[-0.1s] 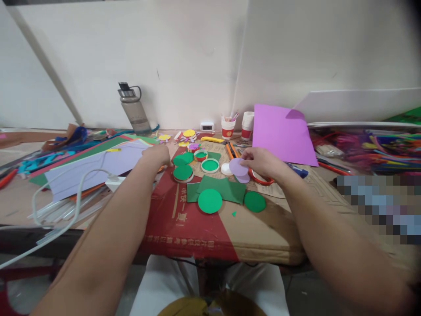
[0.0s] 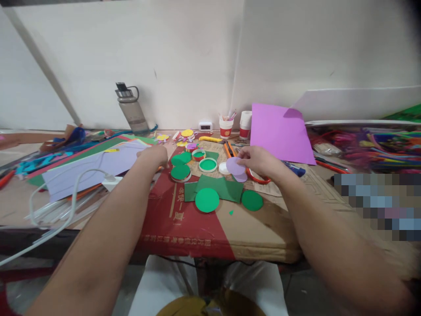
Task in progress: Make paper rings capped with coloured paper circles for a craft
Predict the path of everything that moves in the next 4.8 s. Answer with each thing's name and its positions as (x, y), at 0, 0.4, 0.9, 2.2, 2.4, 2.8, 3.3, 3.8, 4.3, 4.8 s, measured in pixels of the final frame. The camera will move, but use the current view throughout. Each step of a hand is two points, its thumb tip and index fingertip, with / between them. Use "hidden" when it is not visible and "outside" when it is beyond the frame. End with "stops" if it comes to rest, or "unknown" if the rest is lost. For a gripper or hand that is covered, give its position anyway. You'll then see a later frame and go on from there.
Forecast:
large lilac paper circles: (236, 166) (235, 165) (232, 150) (231, 147) (229, 150) (228, 150) (224, 154) (224, 154) (220, 153) (203, 147)
white paper ring with green cap: (208, 165) (208, 165) (208, 165) (208, 165) (210, 162) (209, 157) (216, 153) (221, 153) (217, 153) (201, 147)
right hand: (239, 162)/(239, 163) (240, 162)/(239, 162) (236, 148)/(239, 149) (232, 145)/(236, 145) (229, 149)/(235, 149) (229, 149)/(235, 150) (226, 151)/(231, 150) (226, 151)/(233, 144) (224, 153)/(228, 148) (208, 219)/(197, 195)

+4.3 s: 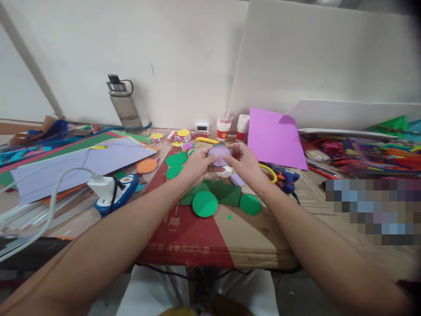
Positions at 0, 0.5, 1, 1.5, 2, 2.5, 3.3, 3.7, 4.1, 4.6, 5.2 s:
large lilac paper circles: (219, 155) (202, 148) (212, 158) hidden hidden hidden (210, 154) (206, 150) (209, 151) (212, 151) hidden
white paper ring with green cap: (219, 155) (201, 149) (211, 157) (214, 157) (214, 152) (217, 153) (209, 155) (205, 150) (224, 158) (213, 150) (225, 162)
red paper ring with green cap: (205, 204) (205, 204) (224, 152) (224, 153) (219, 150) (220, 152) (225, 151) (211, 188) stops
left hand: (224, 156)/(223, 153) (204, 149)/(201, 146) (215, 150)/(218, 150) (217, 147)/(223, 150) (218, 154)/(218, 148) (223, 156)/(223, 148) (204, 145)/(213, 147) (197, 139)/(208, 143) (231, 167)/(229, 145) (206, 139)/(215, 145) (234, 175)/(234, 155)
right hand: (223, 156)/(227, 151) (206, 225)/(194, 199) (217, 164)/(222, 142) (218, 164)/(220, 141) (220, 158)/(224, 137) (229, 155)/(229, 143) (218, 164)/(225, 149) (209, 171)/(214, 164) (239, 144)/(222, 152) (221, 155)/(225, 152) (236, 145)/(221, 150)

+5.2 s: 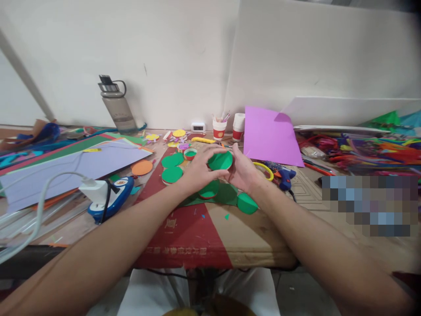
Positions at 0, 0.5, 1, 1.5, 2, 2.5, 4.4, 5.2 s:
large lilac paper circles: hidden hidden hidden hidden (215, 156) (211, 157) (220, 167) (223, 157)
white paper ring with green cap: (220, 162) (218, 150) (216, 151) (215, 156) (208, 147) (206, 156) (209, 162) (208, 172)
left hand: (230, 174)/(230, 154) (215, 151)/(221, 145) (220, 161)/(222, 143) (222, 163)/(222, 148) (203, 142)/(211, 144) (201, 142)/(214, 154) (211, 148)/(217, 161) (208, 159)/(206, 164)
right hand: (232, 144)/(217, 149) (221, 149)/(216, 148) (222, 147)/(217, 145) (220, 159)/(216, 154) (220, 162)/(217, 153) (213, 164)/(212, 153) (222, 165)/(220, 159) (225, 153)/(227, 152)

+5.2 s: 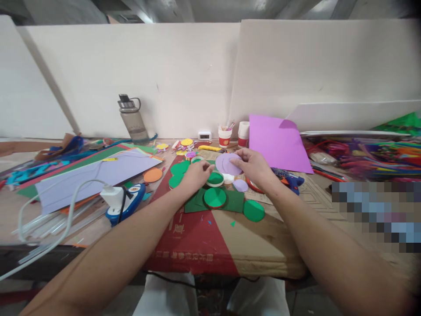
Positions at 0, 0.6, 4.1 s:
left hand: (214, 166)/(213, 171) (200, 150)/(201, 149) (162, 139)/(160, 139)

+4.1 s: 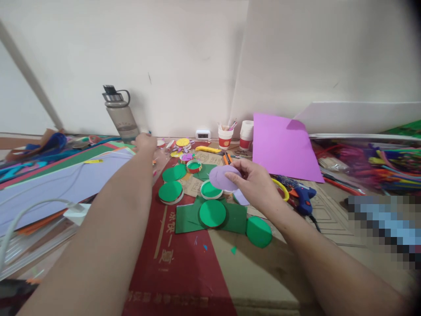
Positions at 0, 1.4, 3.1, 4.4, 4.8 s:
large lilac paper circles: (224, 177) (234, 160) (221, 159) (222, 163) (223, 164)
magenta paper sheet: (284, 147) (284, 147) (284, 147) (275, 146) (276, 135)
left hand: (155, 138)/(153, 137) (227, 149)/(230, 154) (227, 160)/(224, 154) (228, 162)/(225, 158) (229, 164)/(226, 161)
right hand: (227, 174)/(226, 173) (242, 158)/(242, 163) (299, 180)/(305, 178) (290, 145)/(299, 149) (301, 133)/(304, 133)

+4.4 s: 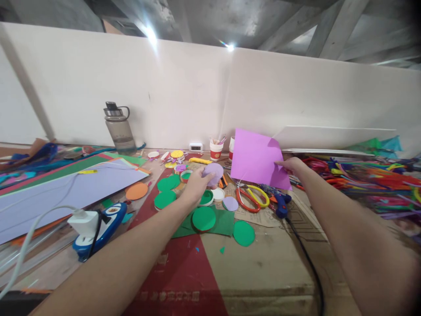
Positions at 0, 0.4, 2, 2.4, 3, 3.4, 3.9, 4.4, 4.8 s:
large lilac paper circles: (213, 174) (214, 175) (213, 170) (210, 167) (207, 164) (207, 166) stops
magenta paper sheet: (259, 159) (260, 150) (254, 156) stops
blue hot glue gun: (279, 200) (279, 200) (279, 200) (278, 197) (284, 181) (289, 167) (236, 168) stops
left hand: (218, 174)/(216, 170) (219, 175)/(216, 172) (216, 171)/(215, 167) (214, 171)/(212, 165) (210, 170)/(209, 161) (209, 169)/(208, 163) (207, 168)/(206, 162) (209, 174)/(210, 153) (204, 174)/(205, 158)
right hand: (271, 159)/(279, 162) (280, 148)/(282, 148) (279, 177)/(283, 182) (275, 200)/(281, 196) unknown

